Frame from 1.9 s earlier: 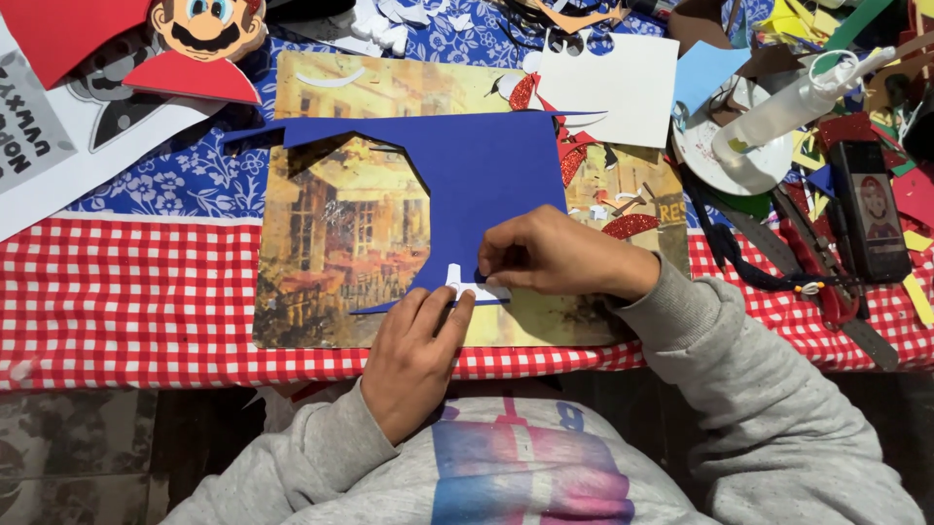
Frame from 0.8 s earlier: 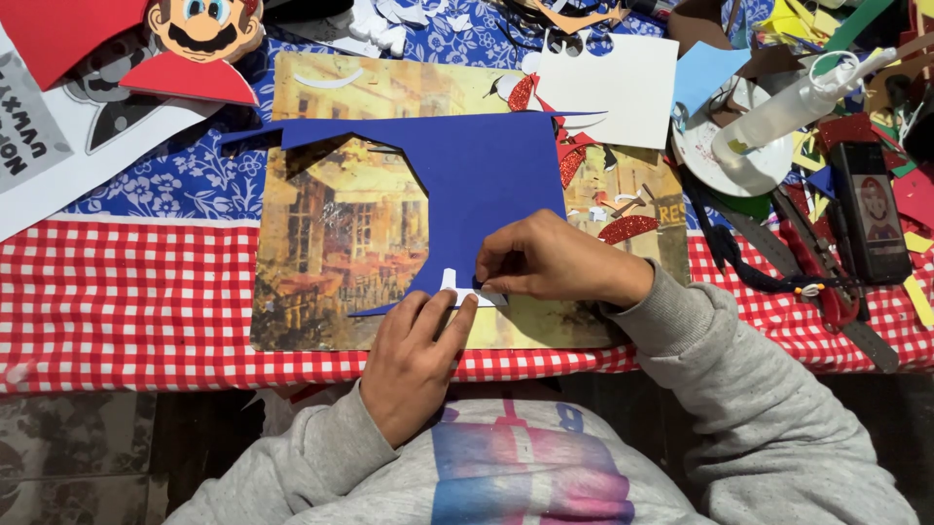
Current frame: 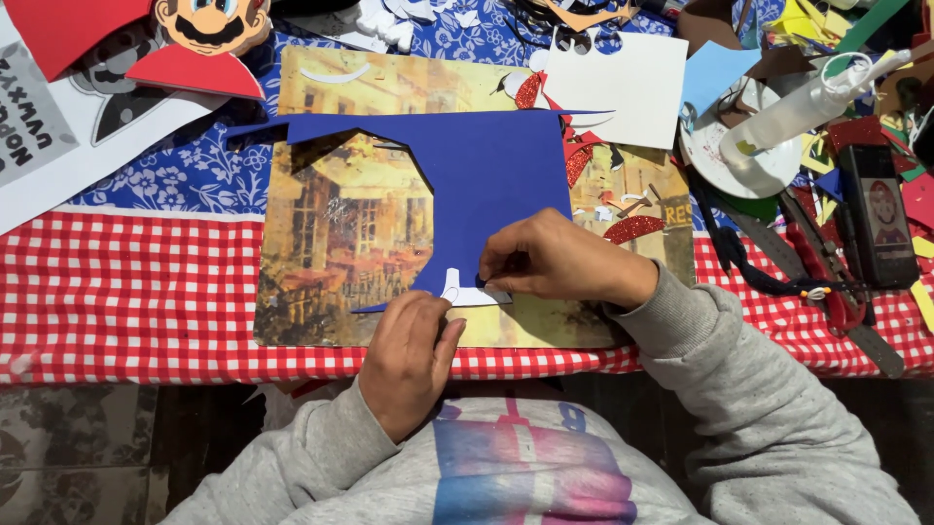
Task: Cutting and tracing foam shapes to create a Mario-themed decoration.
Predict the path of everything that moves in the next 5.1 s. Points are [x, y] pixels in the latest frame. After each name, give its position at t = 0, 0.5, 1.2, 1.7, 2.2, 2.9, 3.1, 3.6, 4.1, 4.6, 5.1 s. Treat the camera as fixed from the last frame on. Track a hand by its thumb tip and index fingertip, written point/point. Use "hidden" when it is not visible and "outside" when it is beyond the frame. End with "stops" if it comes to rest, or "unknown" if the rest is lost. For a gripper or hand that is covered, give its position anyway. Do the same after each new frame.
left hand: [458, 325]/[447, 304] [449, 340]/[466, 291] [503, 368]/[488, 295] [500, 365]/[487, 296] [499, 362]/[483, 299] [494, 362]/[483, 301] [496, 361]/[484, 301] [497, 365]/[487, 301] stops
right hand: [496, 288]/[491, 276] [493, 289]/[487, 276] [490, 291]/[487, 279] [489, 291]/[486, 279] [490, 291]/[487, 277] [491, 292]/[488, 279] [490, 293]/[489, 278] [492, 294]/[490, 279] [773, 216]/[768, 205] [844, 267]/[845, 263] [710, 246]/[723, 236]

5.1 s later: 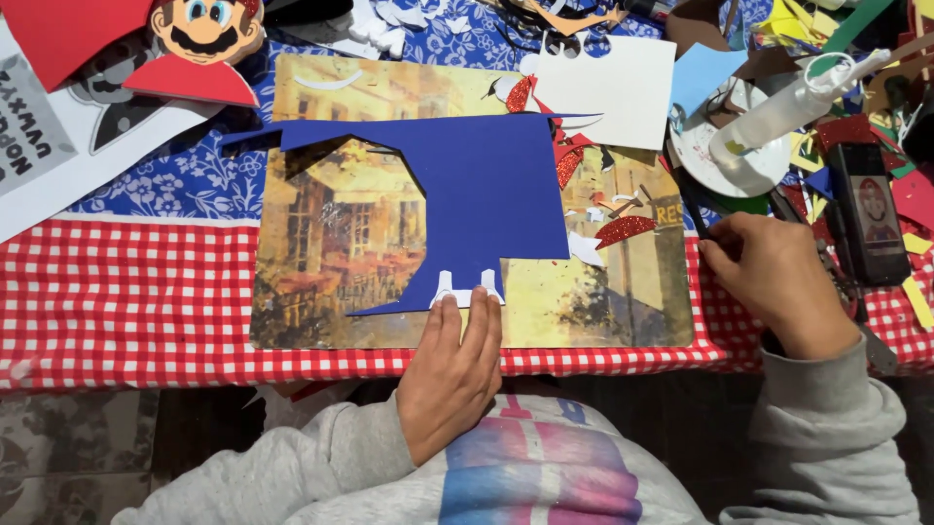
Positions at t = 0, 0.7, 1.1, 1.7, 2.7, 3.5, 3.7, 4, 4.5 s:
black pen with white cap: [695, 216] [824, 330] [629, 222] [535, 223] [518, 228] [521, 225] [525, 223] [519, 231] [518, 235]
left hand: [496, 366]/[489, 300] [495, 364]/[487, 309] [497, 369]/[489, 308] [498, 370]/[489, 316] stops
right hand: [704, 242]/[717, 232] [812, 327]/[815, 307] [576, 238]/[553, 230] [495, 273]/[481, 266] [483, 274]/[473, 266] [485, 267]/[475, 259] [485, 264]/[478, 257] [482, 268]/[472, 259] [481, 271]/[471, 263]

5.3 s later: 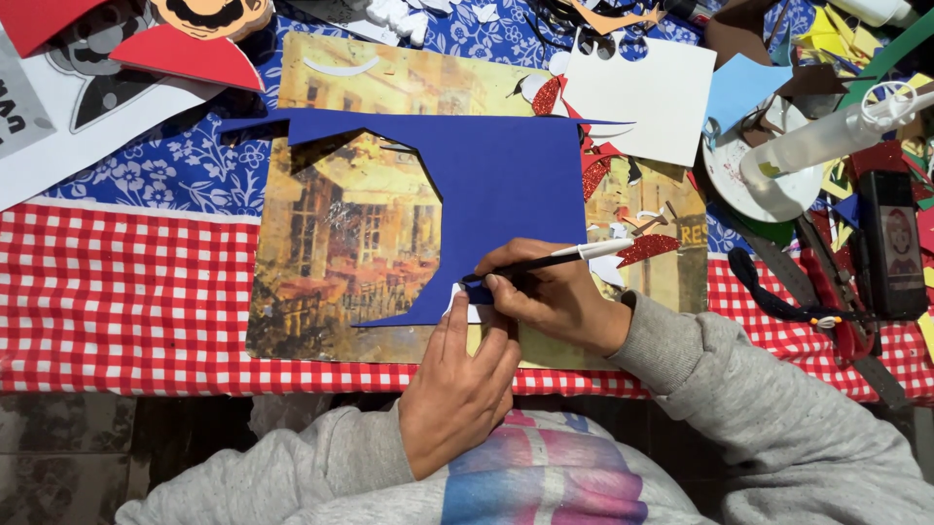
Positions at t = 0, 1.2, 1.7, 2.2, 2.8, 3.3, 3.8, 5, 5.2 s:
black pen with white cap: [547, 261] [581, 247] [564, 266] [555, 275] [564, 257] [564, 255] [564, 252] [574, 245] [583, 242]
right hand: [493, 283]/[483, 270] [528, 280]/[519, 277] [513, 296]/[500, 290] [505, 300]/[490, 291] [519, 292]/[509, 289] [523, 291]/[513, 288] [521, 291]/[513, 285] [524, 275]/[517, 272] [528, 272]/[521, 269]

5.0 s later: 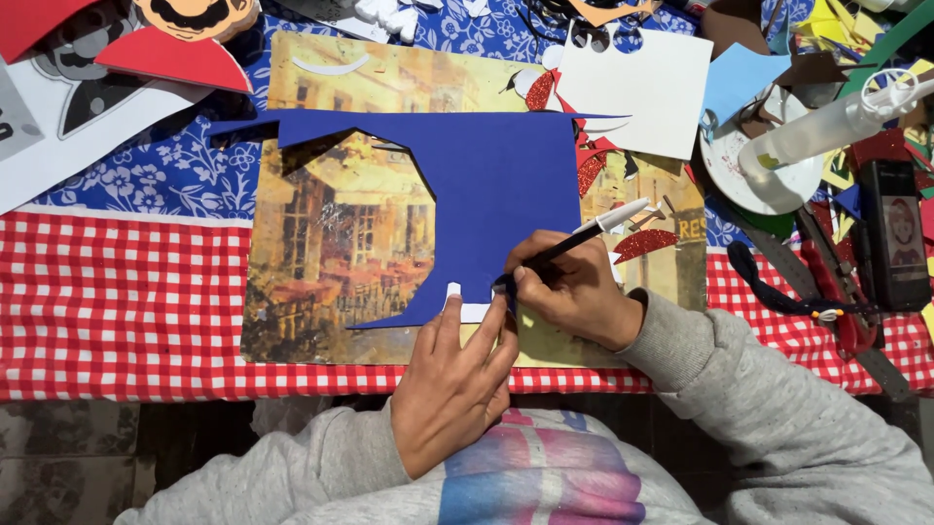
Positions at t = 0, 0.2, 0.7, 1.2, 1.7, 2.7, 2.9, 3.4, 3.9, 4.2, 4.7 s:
black pen with white cap: [572, 241] [580, 237] [583, 237] [582, 241] [610, 282] [607, 282] [605, 285] [607, 287] [611, 282] [628, 260] [532, 252]
left hand: [502, 381]/[505, 326] [502, 381]/[506, 325] [501, 380]/[506, 321] [499, 378]/[507, 320] [497, 372]/[507, 314] [495, 372]/[504, 314] [494, 372]/[505, 313] [494, 371]/[504, 313] [495, 372]/[505, 314] [499, 376]/[506, 315] [502, 385]/[483, 347]
right hand: [522, 271]/[515, 268] [526, 268]/[519, 266] [531, 266]/[525, 264] [532, 268]/[526, 267] [543, 286]/[542, 278] [541, 289]/[539, 283] [543, 292]/[539, 286] [545, 302]/[543, 299] [553, 304]/[548, 305] [554, 280]/[548, 274] [480, 284]/[474, 279]

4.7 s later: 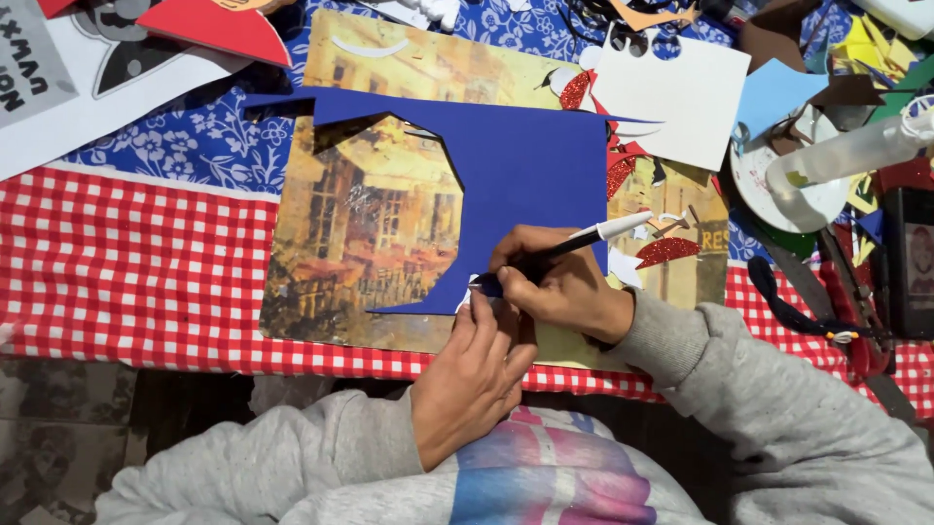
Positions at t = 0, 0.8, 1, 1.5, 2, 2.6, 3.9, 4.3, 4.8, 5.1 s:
small white paper template: [480, 299] [476, 304] [477, 304] [479, 301] [471, 301] [471, 295] [470, 297] [470, 297] [501, 310] [495, 302]
black pen with white cap: [560, 249] [541, 253] [550, 249] [586, 231] [520, 294] [520, 282] [530, 270] [525, 265] [644, 265] [555, 350]
left hand: [518, 380]/[502, 341] [519, 386]/[508, 330] [519, 385]/[504, 334] [520, 386]/[505, 332] [519, 381]/[513, 333] [514, 376]/[500, 340] [516, 377]/[513, 327] [515, 379]/[513, 333] [513, 376]/[524, 320] [478, 335]/[480, 300]
right hand: [506, 277]/[499, 272] [494, 291]/[486, 285] [499, 280]/[491, 276] [515, 253]/[510, 249] [496, 294]/[488, 276] [493, 284]/[491, 266] [488, 303]/[477, 290] [489, 302]/[476, 292] [585, 250]/[567, 237] [527, 348]/[528, 308]

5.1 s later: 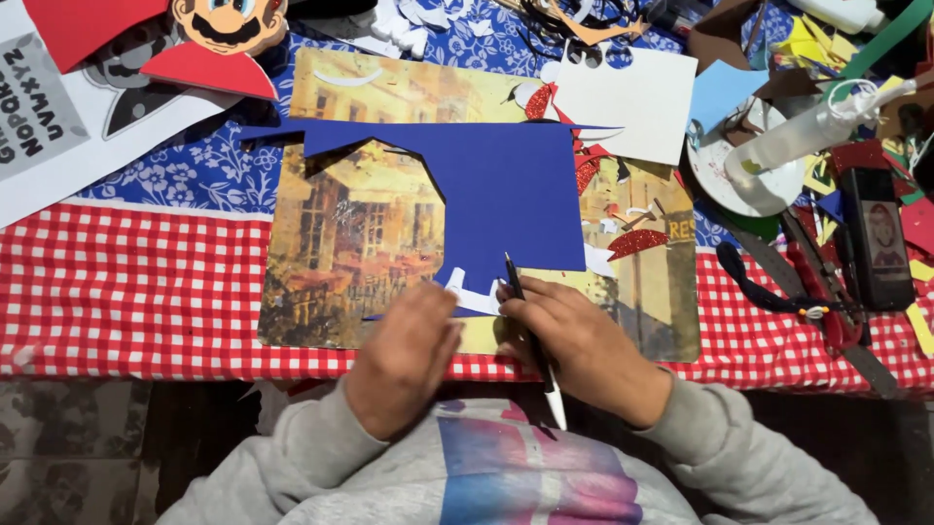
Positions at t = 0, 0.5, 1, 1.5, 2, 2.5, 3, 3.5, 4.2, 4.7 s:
blue foam sheet: [495, 198] [494, 202] [454, 206] [467, 241] [467, 241] [455, 240] [452, 231] [495, 219] [478, 219] [478, 219]
small white paper template: [474, 299] [481, 291] [593, 245] [494, 287] [517, 323] [561, 263] [580, 244] [628, 216] [466, 288] [466, 304]
black pen with white cap: [534, 341] [537, 335] [664, 298] [581, 350] [580, 322] [625, 268] [649, 261] [697, 247] [519, 304] [514, 321]
left hand: [459, 333]/[458, 297] [433, 323]/[427, 289] [351, 312]/[362, 286] [466, 325]/[467, 306] [507, 328]/[504, 311] [435, 339]/[401, 256] [388, 303]/[383, 198] [418, 250]/[445, 149] [449, 365]/[450, 338] [447, 358]/[445, 330]
right hand: [508, 342]/[505, 303] [529, 322]/[530, 307] [631, 274]/[653, 267] [529, 323]/[550, 309] [535, 304]/[555, 278] [585, 254]/[603, 236] [614, 239]/[632, 223] [665, 222]/[687, 208] [496, 284]/[505, 274] [498, 299]/[501, 288]

